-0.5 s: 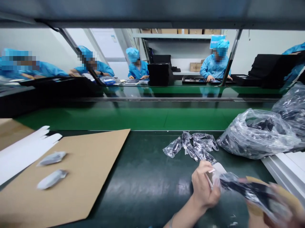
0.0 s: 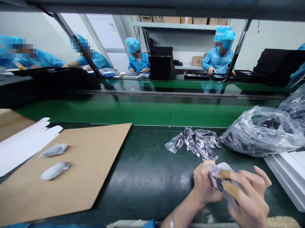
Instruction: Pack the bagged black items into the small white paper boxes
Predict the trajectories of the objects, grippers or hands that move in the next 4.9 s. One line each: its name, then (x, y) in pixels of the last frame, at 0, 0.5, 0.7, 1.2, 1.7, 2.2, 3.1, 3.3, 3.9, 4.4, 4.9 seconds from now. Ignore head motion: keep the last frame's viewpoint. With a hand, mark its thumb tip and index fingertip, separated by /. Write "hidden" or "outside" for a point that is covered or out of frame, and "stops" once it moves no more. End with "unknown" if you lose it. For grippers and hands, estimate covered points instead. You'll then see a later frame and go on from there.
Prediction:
black cable in clear bag: (225, 186) (227, 177) (226, 173) (226, 181) hidden hidden hidden hidden hidden hidden hidden
long white paper box: (218, 174) (221, 173) (219, 172) (218, 182) (215, 173) (213, 174) (208, 176) (208, 178) (199, 175) (276, 187) outside
left hand: (226, 182)/(216, 169) (229, 180)/(213, 168) (227, 180)/(211, 167) (231, 185)/(220, 174) (222, 179)/(209, 166) (222, 181)/(213, 170) unknown
right hand: (230, 180)/(221, 190) (231, 177)/(225, 172) (230, 178)/(232, 168) (231, 175)/(235, 181) (227, 186)/(226, 173) (219, 186)/(215, 172) (209, 195)/(205, 190) (216, 193)/(206, 186) (209, 187)/(211, 174) (276, 190)/(276, 177) outside

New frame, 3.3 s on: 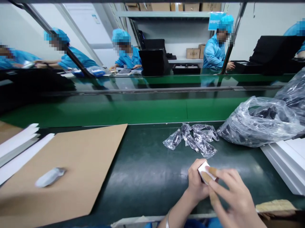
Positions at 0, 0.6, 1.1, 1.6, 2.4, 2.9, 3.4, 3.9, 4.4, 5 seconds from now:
long white paper box: (206, 172) (198, 169) (272, 174) outside hidden hidden hidden hidden hidden hidden
black cable in clear bag: (207, 149) (207, 149) (207, 149) (207, 149) (207, 149) (232, 152) (246, 180) (224, 163) (213, 171) (201, 162)
long white paper box: hidden hidden hidden (136, 156) (140, 159) (198, 165) (209, 168) (203, 168) (204, 170) (200, 166)
left hand: (214, 176)/(205, 163) (195, 181)/(196, 163) (229, 208)/(239, 212) (221, 195)/(230, 197) (150, 152)/(147, 147) (193, 158)/(183, 150) (208, 167)/(206, 161) (215, 176)/(210, 168) (219, 178)/(205, 164) (212, 168)/(200, 158)
right hand: (214, 186)/(204, 181) (208, 180)/(209, 167) (272, 178)/(272, 166) outside (203, 152)/(206, 143) (235, 154)/(236, 147) (249, 182)/(240, 176) (227, 166)/(228, 157) (225, 172)/(214, 165) (212, 170)/(200, 160)

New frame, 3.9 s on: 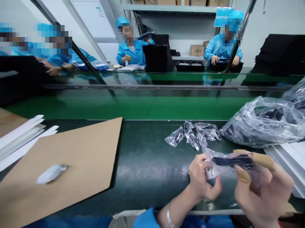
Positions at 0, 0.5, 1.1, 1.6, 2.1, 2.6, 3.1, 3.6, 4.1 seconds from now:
black cable in clear bag: (231, 162) (219, 170) (206, 160) (210, 165) (217, 167) hidden hidden hidden hidden
left hand: (218, 175)/(213, 167) (222, 177)/(208, 162) (215, 167)/(204, 156) (217, 169)/(204, 158) (215, 169)/(207, 160) (217, 172)/(203, 161) (216, 170)/(202, 160) (216, 175)/(207, 163) (215, 175)/(213, 171)
right hand: (232, 165)/(235, 156) (230, 171)/(219, 164) (216, 168)/(204, 158) (214, 166)/(214, 159) (213, 173)/(213, 174) (217, 173)/(210, 163) (212, 175)/(207, 167) (220, 167)/(218, 177) (217, 172)/(215, 179)

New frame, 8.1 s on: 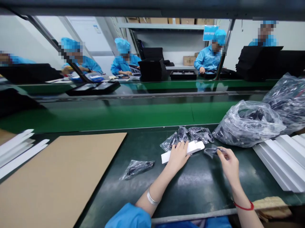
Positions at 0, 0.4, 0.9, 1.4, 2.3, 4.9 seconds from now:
black cable in clear bag: (213, 152) (238, 158) (214, 175) (215, 190) hidden hidden
long white paper box: (183, 151) (198, 161) (205, 173) (205, 180) (208, 177) outside
left hand: (187, 155)/(188, 144) (199, 162)/(200, 152) (202, 174)/(200, 164) (208, 180)/(200, 170) (214, 179)/(206, 174) (143, 162)/(140, 167)
right hand: (217, 150)/(218, 149) (253, 159)/(246, 155) (219, 172)/(215, 170) (211, 193)/(211, 183) (223, 184)/(222, 174) (294, 164)/(302, 161)

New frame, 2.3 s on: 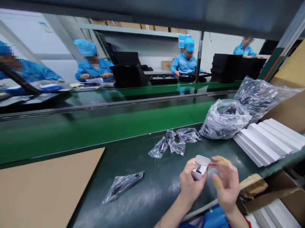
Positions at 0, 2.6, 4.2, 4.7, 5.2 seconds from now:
long white paper box: (200, 168) (268, 137) hidden hidden hidden
black cable in clear bag: (123, 186) (129, 181) hidden hidden (165, 155)
left hand: (205, 170)/(198, 167) (131, 175)/(128, 181) unknown
right hand: (213, 171)/(211, 163) (262, 144)/(266, 140) (210, 181)/(206, 168) (214, 178)/(208, 169) (227, 144)/(220, 136)

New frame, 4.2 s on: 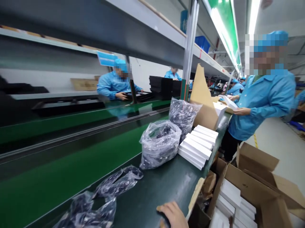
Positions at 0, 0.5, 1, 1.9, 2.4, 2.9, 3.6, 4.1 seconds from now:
bunch of bagged black cables: hidden hidden hidden hidden hidden (164, 130) (120, 198) (127, 196)
right hand: (164, 226)/(155, 212) (166, 218)/(158, 213) (165, 171)/(157, 166) (165, 141)/(163, 135) unknown

